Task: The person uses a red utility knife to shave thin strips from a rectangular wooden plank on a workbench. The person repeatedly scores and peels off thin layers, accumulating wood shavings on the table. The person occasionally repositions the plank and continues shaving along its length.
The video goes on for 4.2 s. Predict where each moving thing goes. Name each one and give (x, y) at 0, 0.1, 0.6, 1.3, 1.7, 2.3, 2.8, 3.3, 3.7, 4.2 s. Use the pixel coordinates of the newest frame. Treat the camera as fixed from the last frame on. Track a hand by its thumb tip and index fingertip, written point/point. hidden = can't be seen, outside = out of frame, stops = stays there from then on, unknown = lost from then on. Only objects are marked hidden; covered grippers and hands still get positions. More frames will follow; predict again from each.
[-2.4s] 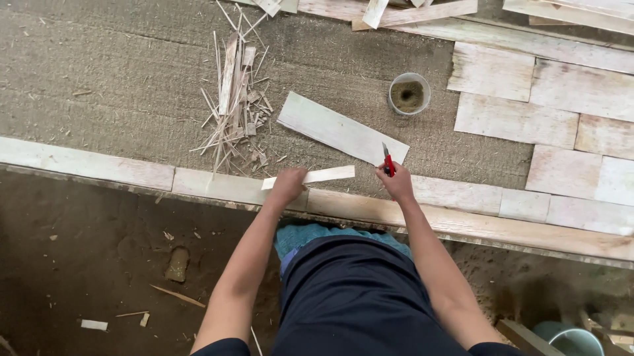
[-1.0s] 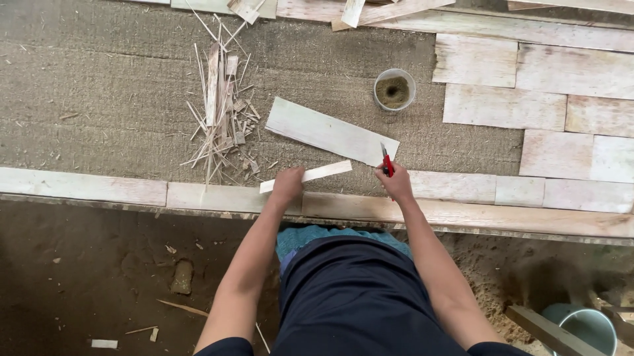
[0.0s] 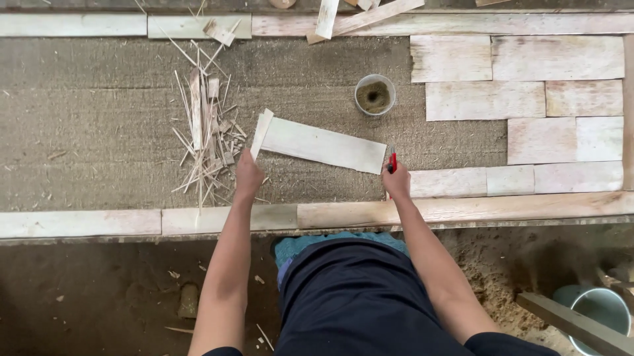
wide pale wooden plank: (323, 145) (322, 145) (322, 149) (319, 179) (320, 184) (319, 185) (312, 177) (303, 162) (289, 118) (287, 128)
red utility knife: (392, 163) (391, 163) (393, 159) (392, 178) (391, 180) (391, 180) (393, 173) (387, 143) (365, 126) (330, 147)
narrow flat wooden strip: (258, 141) (258, 137) (263, 127) (255, 166) (258, 172) (257, 175) (236, 161) (288, 152) (261, 109) (269, 142)
left hand: (252, 167)/(252, 153) (251, 159)/(251, 142) (253, 148)/(258, 134) (246, 191)/(251, 174) (248, 194)/(251, 178) (249, 198)/(252, 183) (238, 189)/(241, 175) (273, 159)/(284, 146) (267, 141)/(271, 135) (283, 140)/(270, 144)
right hand: (382, 169)/(382, 168) (383, 168)/(383, 166) (383, 167)/(384, 160) (382, 185)/(383, 177) (382, 188)/(383, 180) (384, 187)/(382, 181) (380, 176)/(385, 171) (370, 143)/(375, 142) (348, 126)/(351, 128) (318, 159)/(326, 150)

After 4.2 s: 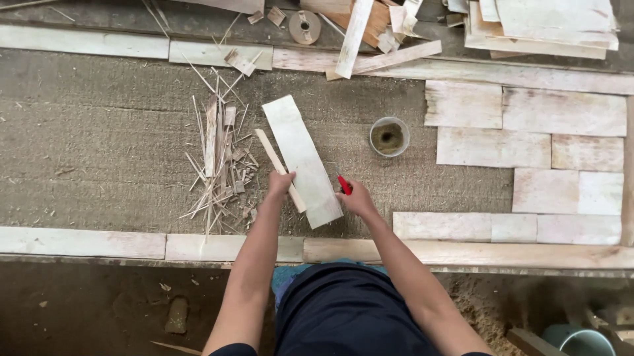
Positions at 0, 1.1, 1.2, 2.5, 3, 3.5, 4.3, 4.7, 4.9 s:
red utility knife: (344, 185) (351, 158) (346, 153) (295, 108) (300, 119) (304, 129) (315, 124) (306, 128) (305, 128)
narrow flat wooden strip: (280, 170) (240, 169) stops
left hand: (296, 171)/(282, 173) (262, 156)/(254, 137) (270, 151)/(265, 133) (295, 126)/(286, 102) (296, 129)/(291, 110) (300, 133)/(293, 114) (306, 148)/(297, 123) stops
right hand: (332, 196)/(340, 187) (343, 161)/(345, 162) (339, 155)/(341, 158) (289, 117)/(299, 115) (293, 129)/(305, 129) (298, 137)/(309, 136) (305, 133)/(313, 139) (300, 135)/(310, 136) (298, 136)/(309, 134)

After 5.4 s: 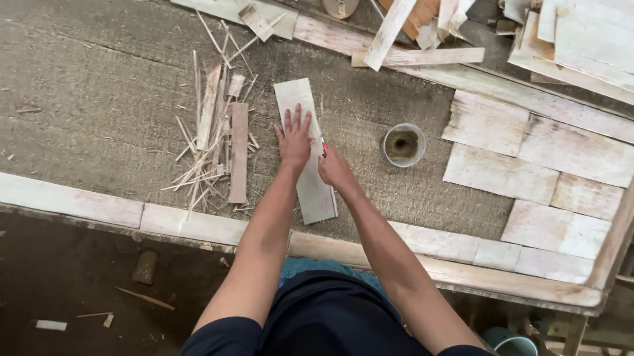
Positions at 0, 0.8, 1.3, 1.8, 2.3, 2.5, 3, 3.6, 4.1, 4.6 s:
red utility knife: (324, 148) (350, 176) (327, 135) (325, 145) (330, 172) (332, 184) (338, 212) (357, 240) (352, 201) (357, 196)
long thin wood sliver: hidden hidden hidden hidden (328, 167) (328, 168) (332, 180) (377, 226) (357, 182) (340, 169)
left hand: (313, 140)/(310, 112) (317, 144)/(313, 123) (318, 155)/(314, 128) (315, 155)/(314, 129) (316, 154)/(313, 128) (316, 153)/(314, 128) (315, 152)/(313, 127) (317, 153)/(311, 129) (319, 209)/(312, 185) (317, 211)/(311, 184)
right hand: (317, 155)/(325, 154) (341, 181)/(343, 190) (317, 141)/(326, 144) (313, 157)/(320, 159) (323, 180)/(330, 180) (325, 192)/(332, 193) (332, 220)/(338, 220) (342, 251)/(348, 246) (334, 217)/(347, 212) (351, 208)/(353, 209)

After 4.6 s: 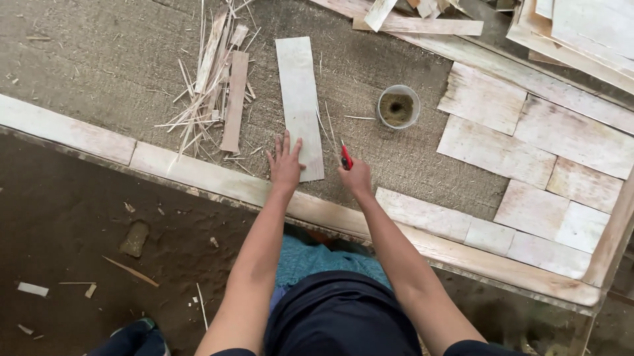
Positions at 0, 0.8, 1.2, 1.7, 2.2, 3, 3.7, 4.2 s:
red utility knife: (346, 158) (335, 137) (338, 144) (336, 147) (353, 142) (327, 161) (352, 166) (364, 168)
long thin wood sliver: (330, 124) (312, 133) (328, 122) (331, 120) (331, 123) (331, 132) stops
left hand: (305, 168)/(301, 140) (305, 167)/(298, 139) (308, 161)/(311, 135) (313, 163)/(327, 136) (310, 160)/(327, 137) (310, 162)/(326, 129) (295, 149)/(312, 134) (288, 164)/(324, 153)
right hand: (339, 170)/(341, 172) (322, 151)/(332, 141) (328, 157)/(333, 161) (324, 158)/(329, 165) (345, 152)/(347, 154) (316, 168)/(324, 171) (342, 183)/(350, 176) (342, 172)/(350, 173)

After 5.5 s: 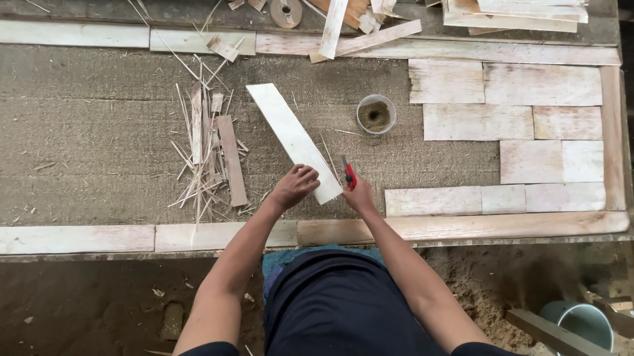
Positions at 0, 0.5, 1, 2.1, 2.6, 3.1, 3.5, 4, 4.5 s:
wide pale wooden plank: (294, 142) (253, 130) (305, 190) (320, 198) (318, 198) (273, 187) stops
red utility knife: (350, 176) (329, 161) (385, 189) (400, 203) (396, 198) (371, 182) (345, 177) (343, 182) (356, 202)
left hand: (312, 184)/(314, 186) (293, 175)/(293, 178) (322, 214)/(332, 175) (327, 219)/(328, 183) (298, 218)/(296, 182) (258, 212)/(249, 173) (312, 200)/(317, 175) (312, 197)/(316, 175) (314, 197)/(311, 169)
right hand: (340, 188)/(346, 189) (323, 154)/(324, 168) (369, 192)/(378, 194) (386, 209)/(389, 207) (385, 207)/(387, 206) (365, 187)/(366, 191) (339, 185)/(346, 186) (339, 190)/(347, 190) (349, 211)/(353, 218)

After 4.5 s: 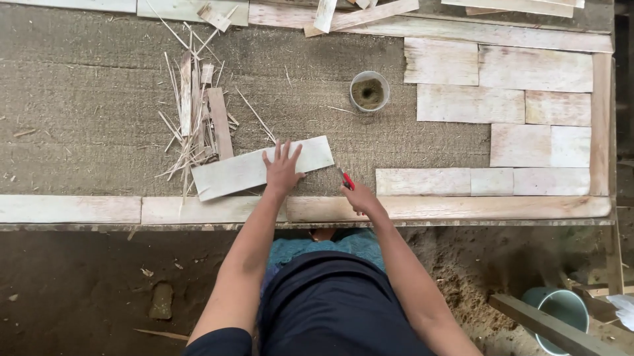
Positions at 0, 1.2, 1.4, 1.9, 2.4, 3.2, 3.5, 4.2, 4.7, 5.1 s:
wide pale wooden plank: (263, 168) (339, 127) (339, 121) (329, 130) (327, 132) (327, 134) (325, 133) (324, 133) (325, 135) (320, 138)
red utility knife: (348, 181) (403, 168) (401, 163) (393, 164) (390, 167) stops
narrow flat wooden strip: (221, 130) (221, 130) (216, 123) (170, 136) stops
pile of wood shavings and scraps: (195, 119) (195, 119) (191, 115) (171, 111) stops
left hand: (305, 175)/(303, 147) (277, 146)/(276, 132) (252, 142)/(244, 127) (234, 150)/(223, 129) (233, 171)/(226, 150) (238, 174)/(225, 160) (247, 181)/(240, 178) (252, 177)/(247, 168) (237, 167)/(237, 168) (233, 180)/(234, 173)
right hand: (340, 189)/(344, 197) (392, 159)/(397, 160) (389, 156)/(393, 157) (380, 158)/(385, 159) (378, 161)/(383, 161) (378, 165)/(381, 163) (377, 163)/(381, 162) stops

